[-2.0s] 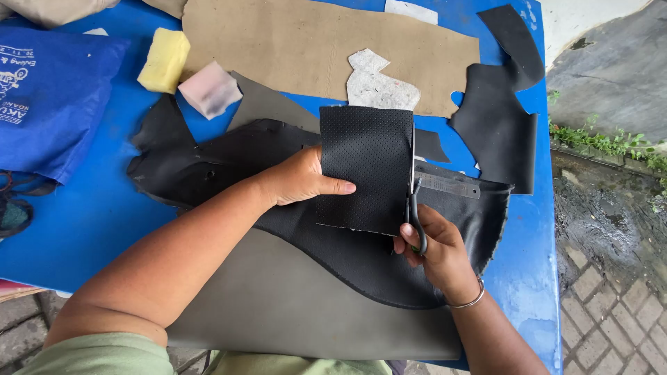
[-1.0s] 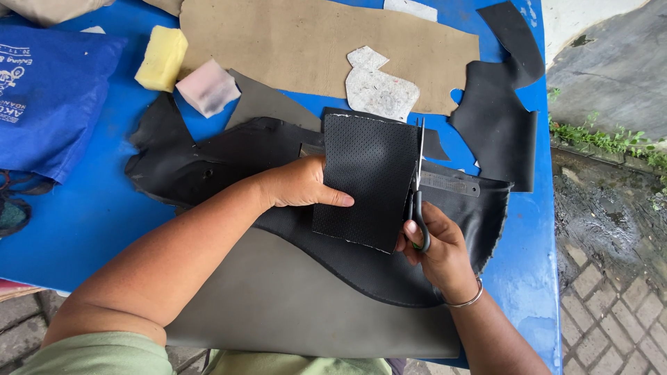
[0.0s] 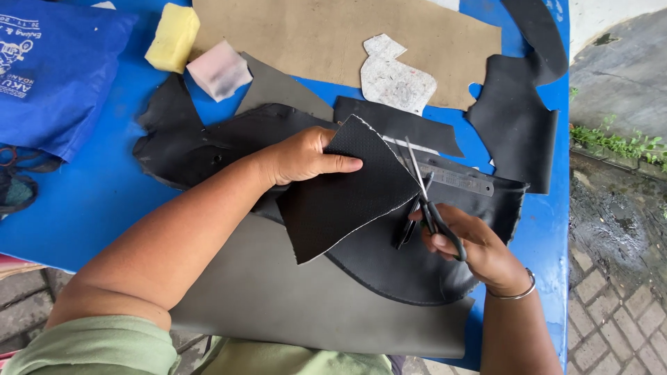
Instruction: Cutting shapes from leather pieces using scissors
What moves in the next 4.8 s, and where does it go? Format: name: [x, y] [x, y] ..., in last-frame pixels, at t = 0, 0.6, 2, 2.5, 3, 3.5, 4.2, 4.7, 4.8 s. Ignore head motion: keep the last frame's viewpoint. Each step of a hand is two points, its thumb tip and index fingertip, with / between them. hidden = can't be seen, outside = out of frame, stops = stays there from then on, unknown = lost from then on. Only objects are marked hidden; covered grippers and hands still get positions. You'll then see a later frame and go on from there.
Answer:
black perforated leather rectangle: [347, 190] [340, 196] [399, 168] [361, 117] [362, 127] [368, 138] [375, 155] [378, 166] [379, 166]
black-handled scissors: [426, 199] [409, 207] [497, 181] [430, 183] [423, 183] [416, 186] [423, 186] stops
left hand: [358, 164]/[367, 150] [349, 167]/[355, 158] [365, 226]/[402, 200] [357, 139]/[358, 110] [357, 144]/[358, 112] [360, 154]/[364, 125] [366, 170]/[373, 142] [369, 178]/[378, 151] [368, 178]/[378, 150]
right hand: [431, 235]/[415, 225] [412, 245]/[403, 226] [442, 196]/[460, 183] [418, 218]/[408, 198] [412, 222]/[405, 207] [409, 223]/[404, 214] [412, 222]/[407, 219] stops

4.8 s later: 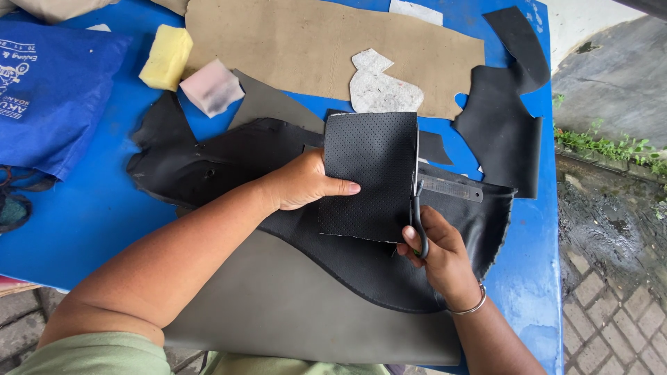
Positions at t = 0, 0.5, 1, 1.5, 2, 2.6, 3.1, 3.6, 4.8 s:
black perforated leather rectangle: [369, 176] [371, 185] [357, 171] [333, 198] [332, 203] [369, 201] [362, 170] [337, 128] [362, 142]
black-handled scissors: [416, 192] [420, 191] [422, 189] [398, 211] [396, 215] [432, 168] [442, 189] [404, 178] [403, 187]
left hand: [358, 189]/[368, 161] [359, 195]/[371, 166] [347, 154]/[355, 150] [345, 169]/[353, 157] [348, 174]/[354, 163] [346, 141]/[369, 159] [372, 201]/[378, 182] [337, 155]/[334, 122] [359, 164]/[359, 132]
right hand: [406, 228]/[401, 227] [408, 228]/[405, 226] [422, 228]/[403, 210] [398, 245]/[389, 235] [393, 246]/[384, 235] [387, 202]/[401, 185] [388, 212]/[408, 202] [398, 211]/[392, 197] [390, 205]/[390, 195]

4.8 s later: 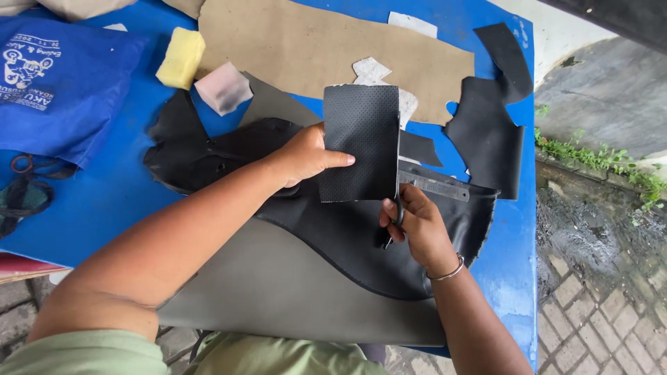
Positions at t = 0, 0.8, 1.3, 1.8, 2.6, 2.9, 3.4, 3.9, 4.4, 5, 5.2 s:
black perforated leather rectangle: [361, 144] [352, 151] [351, 158] [356, 162] [353, 164] [334, 192] [332, 194] [336, 203] [336, 218] [390, 162] [378, 152]
black-handled scissors: [397, 185] [393, 182] [388, 181] [395, 180] [411, 176] [400, 199] [395, 194] [397, 207] [415, 176] [462, 180] [434, 178]
left hand: [358, 164]/[358, 135] [348, 168]/[352, 137] [349, 169]/[355, 141] [350, 174]/[359, 149] [345, 145]/[353, 140] [347, 165]/[352, 156] [351, 167]/[355, 160] [349, 174]/[351, 170] [362, 195]/[361, 194] [380, 215]/[407, 165] [375, 167]/[378, 148]
right hand: [385, 202]/[385, 193] [386, 211]/[382, 205] [378, 214]/[375, 205] [382, 210]/[380, 202] [408, 208]/[399, 195] [408, 233]/[396, 220] [393, 227]/[388, 214] [392, 233]/[387, 217] [402, 214]/[397, 190] [424, 187]/[435, 185] [391, 201]/[406, 195]

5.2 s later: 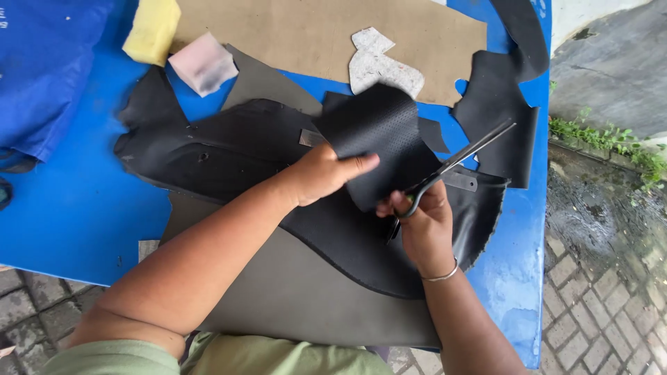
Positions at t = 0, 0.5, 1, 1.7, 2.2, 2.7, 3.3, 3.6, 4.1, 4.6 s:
black perforated leather rectangle: [380, 141] [352, 115] [364, 130] [368, 146] [370, 164] [336, 182] [335, 193] [335, 200] [341, 227] [418, 174]
black-handled scissors: [443, 170] [402, 180] [409, 177] [413, 168] [423, 164] [413, 188] [397, 195] [394, 193] [416, 174] [475, 170]
left hand: [377, 158]/[380, 136] [346, 132]/[347, 103] [356, 150]/[361, 118] [356, 161]/[364, 133] [355, 176]/[368, 148] [348, 155]/[352, 141] [352, 169]/[356, 157] [358, 177]/[364, 162] [377, 200]/[375, 195] [381, 247]/[398, 146]
right hand: [394, 195]/[411, 189] [398, 214]/[384, 195] [396, 209]/[392, 199] [404, 203]/[400, 197] [409, 200]/[406, 191] [420, 230]/[407, 206] [397, 234]/[391, 210] [395, 233]/[389, 209] [382, 224]/[393, 191] [426, 182]/[441, 172]

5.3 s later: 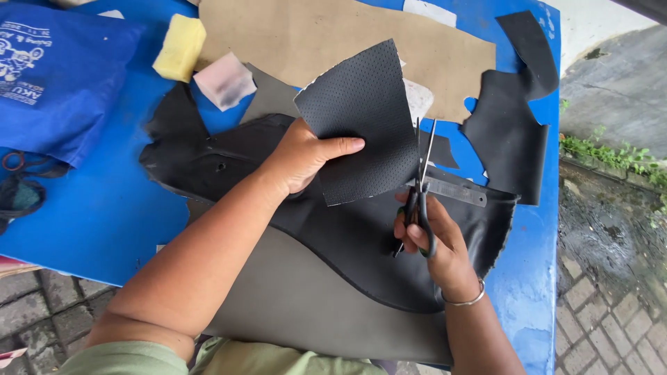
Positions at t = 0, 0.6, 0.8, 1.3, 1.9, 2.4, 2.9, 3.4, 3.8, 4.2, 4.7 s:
black perforated leather rectangle: [360, 123] [364, 143] [367, 145] [374, 158] [373, 180] [350, 181] [338, 193] [340, 200] [342, 211] [340, 214] [365, 214]
black-handled scissors: [421, 185] [409, 195] [413, 190] [416, 184] [422, 181] [420, 195] [406, 204] [406, 212] [407, 215] [419, 186] [459, 177]
left hand: [367, 146]/[359, 108] [362, 156]/[360, 129] [364, 158]/[363, 133] [369, 170]/[368, 148] [370, 191]/[376, 163] [358, 159]/[363, 154] [351, 163]/[356, 163] [350, 169]/[350, 172] [361, 179]/[354, 184] [365, 193]/[355, 196] [362, 133]/[385, 169]
right hand: [410, 225]/[400, 198] [398, 228]/[390, 210] [403, 226]/[398, 213] [404, 218]/[401, 207] [408, 216]/[407, 205] [424, 235]/[409, 211] [407, 244]/[398, 219] [401, 242]/[398, 220] [399, 242]/[397, 221] [407, 224]/[401, 199] [419, 207]/[430, 190]

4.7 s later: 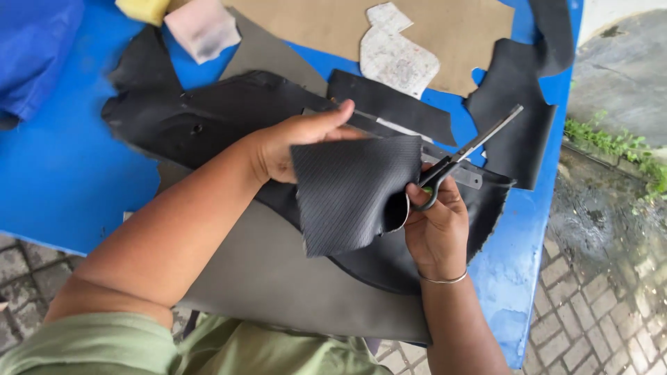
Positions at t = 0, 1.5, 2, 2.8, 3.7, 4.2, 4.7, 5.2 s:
black perforated leather rectangle: [352, 192] [354, 123] [356, 119] [355, 107] [367, 137] [369, 143] [345, 158] [330, 171]
black-handled scissors: [456, 158] [397, 184] [400, 167] [406, 159] [414, 157] [419, 155] [424, 172] [402, 183]
left hand: [354, 101]/[378, 144] [349, 127]/[345, 81] [352, 144]/[352, 103] [351, 134]/[349, 97] [357, 158]/[360, 122] [356, 164]/[363, 130] [345, 125]/[353, 123] [339, 148]/[350, 133]
right hand: [411, 188]/[424, 169] [394, 224]/[380, 206] [388, 202]/[380, 188] [394, 195]/[389, 180] [400, 193]/[395, 181] [403, 193]/[402, 180] [423, 216]/[411, 196] [402, 223]/[392, 199]

